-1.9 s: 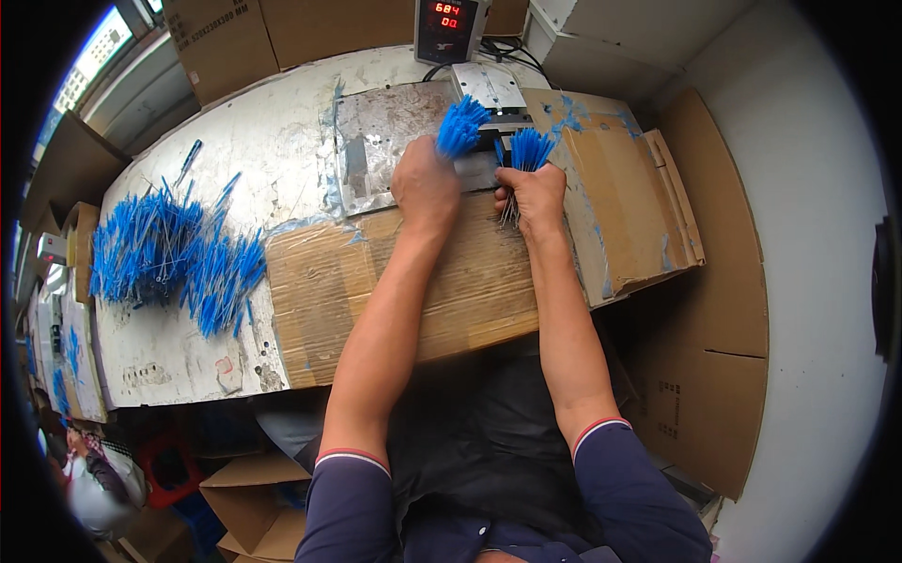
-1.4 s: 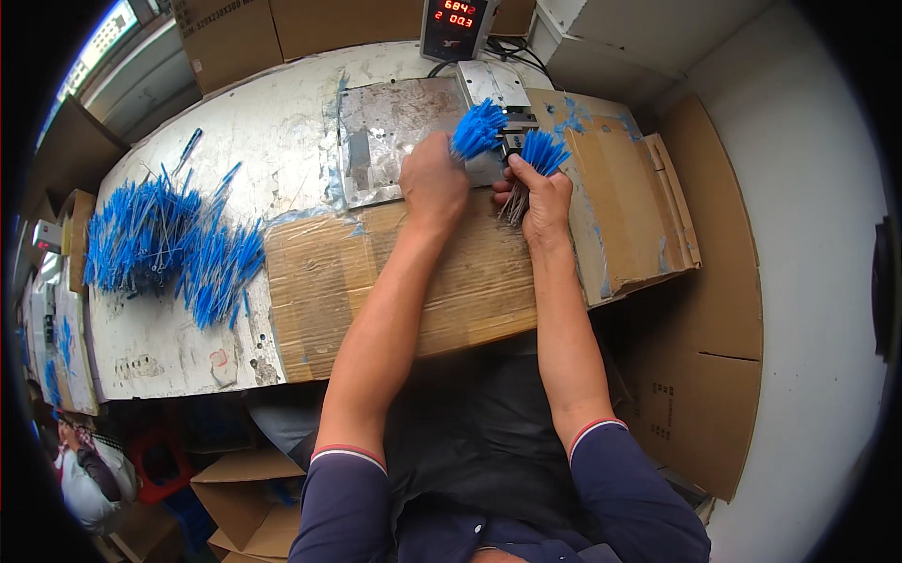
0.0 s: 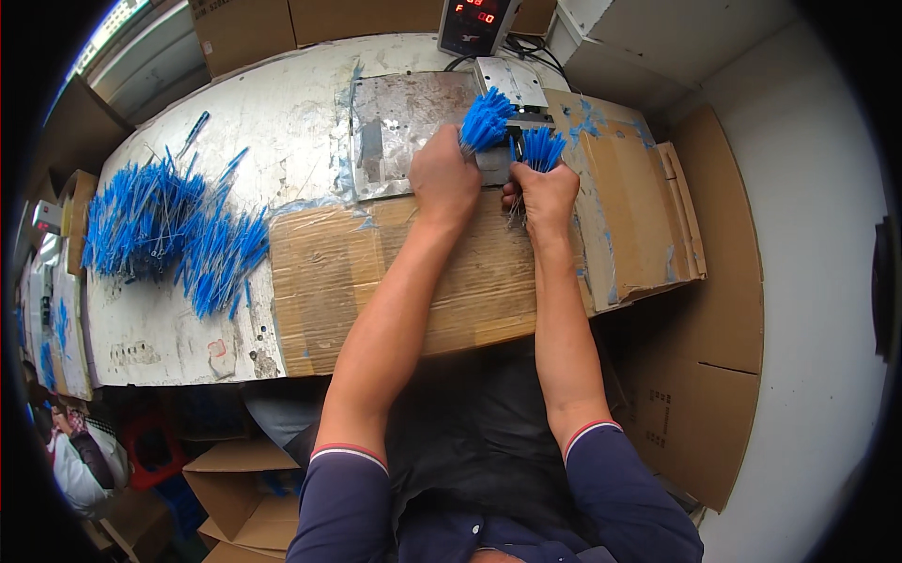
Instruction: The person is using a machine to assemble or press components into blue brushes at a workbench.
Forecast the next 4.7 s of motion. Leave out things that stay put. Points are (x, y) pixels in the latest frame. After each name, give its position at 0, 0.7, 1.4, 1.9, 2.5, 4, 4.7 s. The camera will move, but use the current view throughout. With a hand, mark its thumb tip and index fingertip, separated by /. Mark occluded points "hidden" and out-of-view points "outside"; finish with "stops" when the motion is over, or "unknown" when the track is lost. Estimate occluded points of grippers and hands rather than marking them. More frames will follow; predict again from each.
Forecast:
large bunch of blue wire brushes: (483, 125) (482, 124) (494, 136) (466, 119) (487, 128) (484, 124) (499, 133)
small bunch of blue wire brushes: (537, 162) (547, 160) (559, 180) (541, 167) (549, 167) (544, 158) (555, 169)
right hand: (516, 167)/(517, 170) (522, 156)/(524, 158) (532, 167)/(539, 166) (518, 168)/(523, 171) (522, 159)/(528, 159) (520, 157)/(532, 156) (532, 154)/(534, 150)

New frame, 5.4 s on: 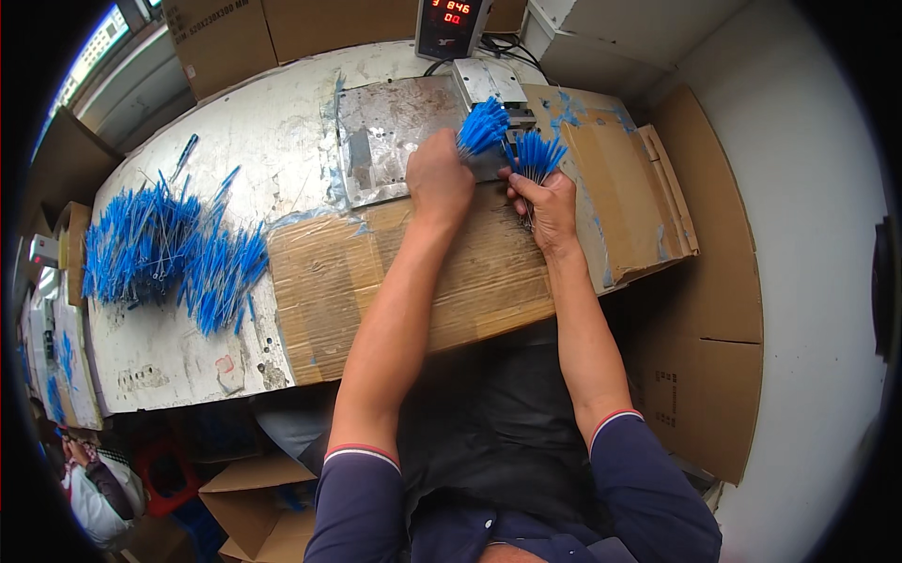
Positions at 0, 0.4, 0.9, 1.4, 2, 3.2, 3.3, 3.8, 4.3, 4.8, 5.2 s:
large bunch of blue wire brushes: (479, 131) (451, 115) (457, 118) (473, 125) (481, 132) (476, 127) (477, 126) (470, 119) (462, 117) stops
small bunch of blue wire brushes: (534, 169) (534, 163) (522, 151) (529, 157) (531, 161) (535, 165) (537, 163) (533, 165) (526, 161) (521, 147) (525, 146)
left hand: (452, 156)/(455, 141) (439, 142)/(435, 126) (442, 144)/(439, 127) (448, 149)/(448, 135) (450, 158)/(454, 144) (449, 152)/(450, 137) (447, 153)/(450, 136) (449, 149)/(450, 132) (448, 142)/(448, 128) (447, 143)/(441, 126) (444, 137)/(438, 121)
right hand: (512, 171)/(518, 163) (509, 165)/(515, 162) (500, 149)/(508, 153) (509, 153)/(514, 153) (511, 167)/(515, 162) (513, 156)/(520, 154) (513, 157)/(518, 155) (518, 157)/(520, 157) (506, 157)/(510, 159) (502, 145)/(508, 153) (504, 142)/(509, 148)

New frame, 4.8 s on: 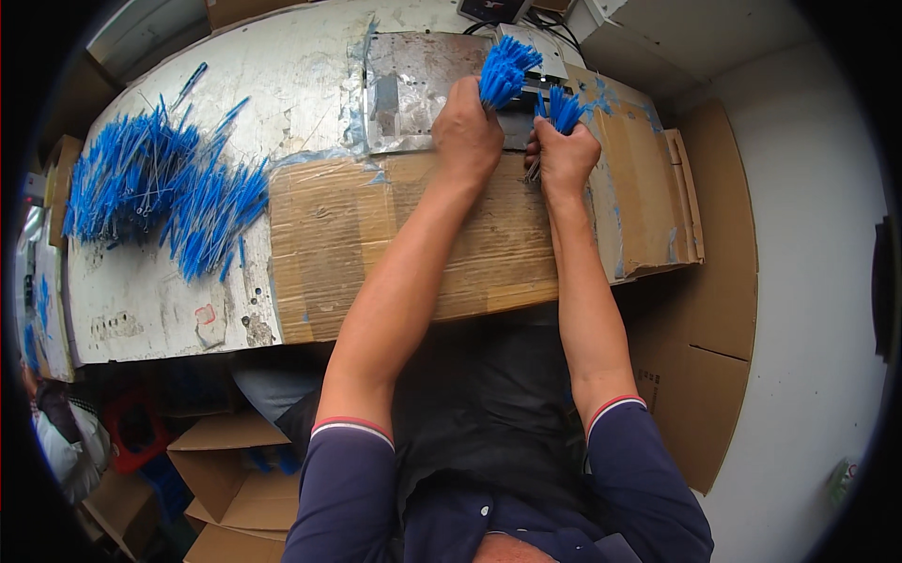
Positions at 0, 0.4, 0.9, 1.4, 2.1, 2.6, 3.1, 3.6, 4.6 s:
large bunch of blue wire brushes: (503, 77) (507, 77) (520, 93) (500, 84) (506, 85) (514, 94) (511, 95) (500, 81) (521, 103)
small bunch of blue wire brushes: (557, 124) (561, 123) (570, 143) (564, 138) (568, 130) (564, 139) (566, 148) (560, 133) (573, 149)
left hand: (483, 104)/(481, 86) (482, 97)/(479, 79) (486, 113)/(492, 97) (476, 111)/(477, 97) (483, 105)/(481, 91) (486, 111)/(487, 98) (479, 114)/(483, 107) (482, 102)/(474, 96) (486, 118)/(492, 103)
right hand: (537, 117)/(542, 126) (540, 114)/(545, 122) (545, 137)/(556, 135) (538, 136)/(551, 137) (543, 116)/(548, 118) (537, 128)/(543, 128) (536, 143)/(548, 142) (533, 126)/(541, 130) (558, 132)/(550, 135)

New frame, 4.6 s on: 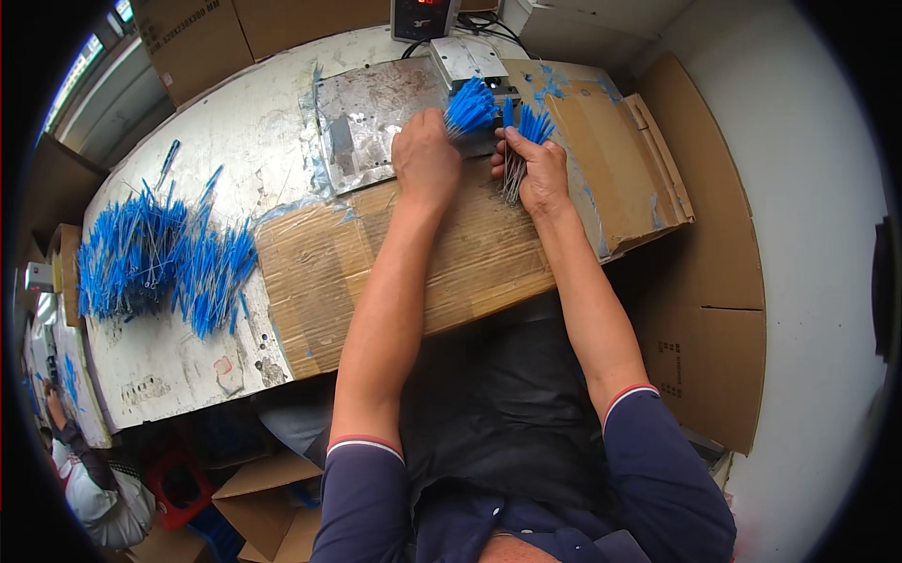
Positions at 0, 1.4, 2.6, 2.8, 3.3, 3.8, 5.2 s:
large bunch of blue wire brushes: (467, 111) (421, 94) (463, 106) (467, 109) (439, 98) (448, 100) (440, 99)
small bunch of blue wire brushes: (527, 142) (514, 135) (525, 144) (523, 147) (514, 131) stops
left hand: (437, 134)/(439, 119) (434, 113)/(423, 106) (439, 130)/(438, 118) (439, 136)/(440, 122) (420, 126)/(418, 120) stops
right hand: (508, 130)/(502, 134) (490, 137)/(505, 134) (501, 135)/(506, 133) (493, 143)/(502, 141) (488, 131)/(497, 130) stops

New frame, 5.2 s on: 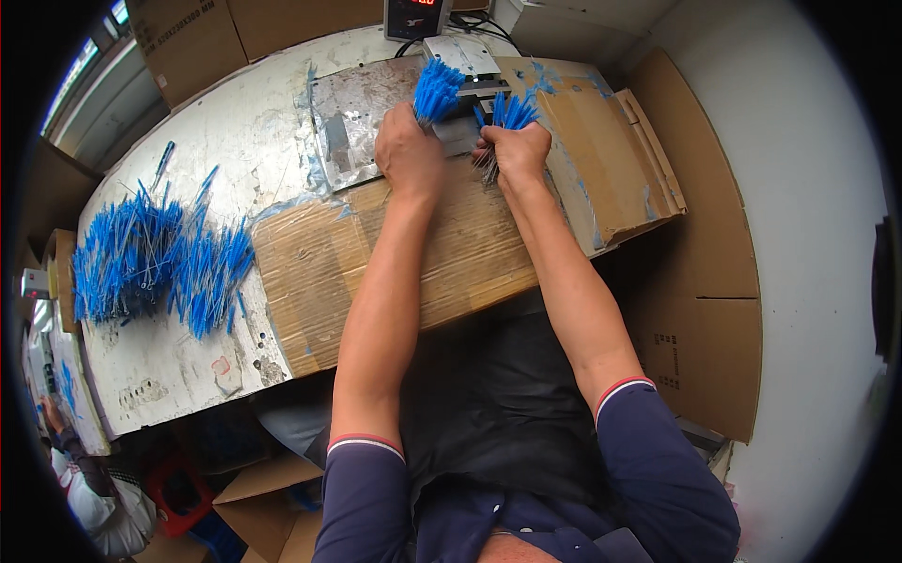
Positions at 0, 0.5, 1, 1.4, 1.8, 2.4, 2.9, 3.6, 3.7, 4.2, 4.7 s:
large bunch of blue wire brushes: (434, 96) (440, 97) (455, 102) (450, 100) (435, 93) (453, 102) (461, 105) (437, 93) (438, 93) (450, 98) (456, 101)
left hand: (419, 120)/(414, 112) (424, 120)/(418, 110) (431, 127)/(429, 114) (426, 126)/(426, 115) (418, 120)/(414, 111) (432, 128)/(431, 118) (435, 131)/(435, 119) (420, 119)/(414, 109) (420, 120)/(414, 109) (430, 124)/(427, 114) (430, 128)/(431, 117)

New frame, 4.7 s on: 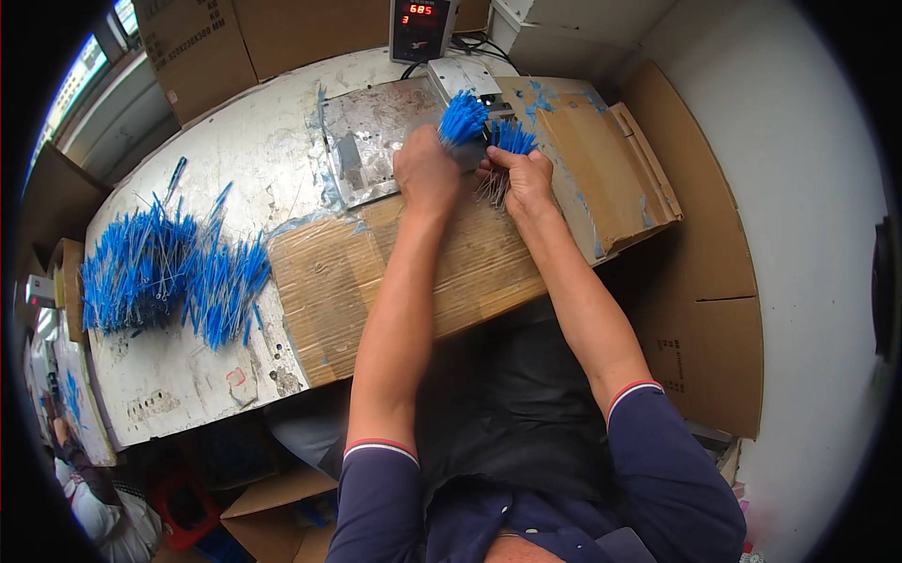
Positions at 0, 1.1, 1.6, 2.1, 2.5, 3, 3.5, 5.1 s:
large bunch of blue wire brushes: (461, 121) (442, 115) (458, 121) (444, 116) (433, 114) (453, 118) (460, 124) (459, 104)
small bunch of blue wire brushes: (507, 151) (511, 141) (512, 152) (507, 145) (505, 140) (505, 148) (507, 158) (507, 132)
left hand: (437, 148)/(438, 137) (430, 141)/(421, 130) (438, 147)/(435, 139) (429, 145)/(426, 138) (425, 140)/(419, 136) (432, 149)/(431, 142) (437, 150)/(435, 142) (467, 129)/(453, 116)

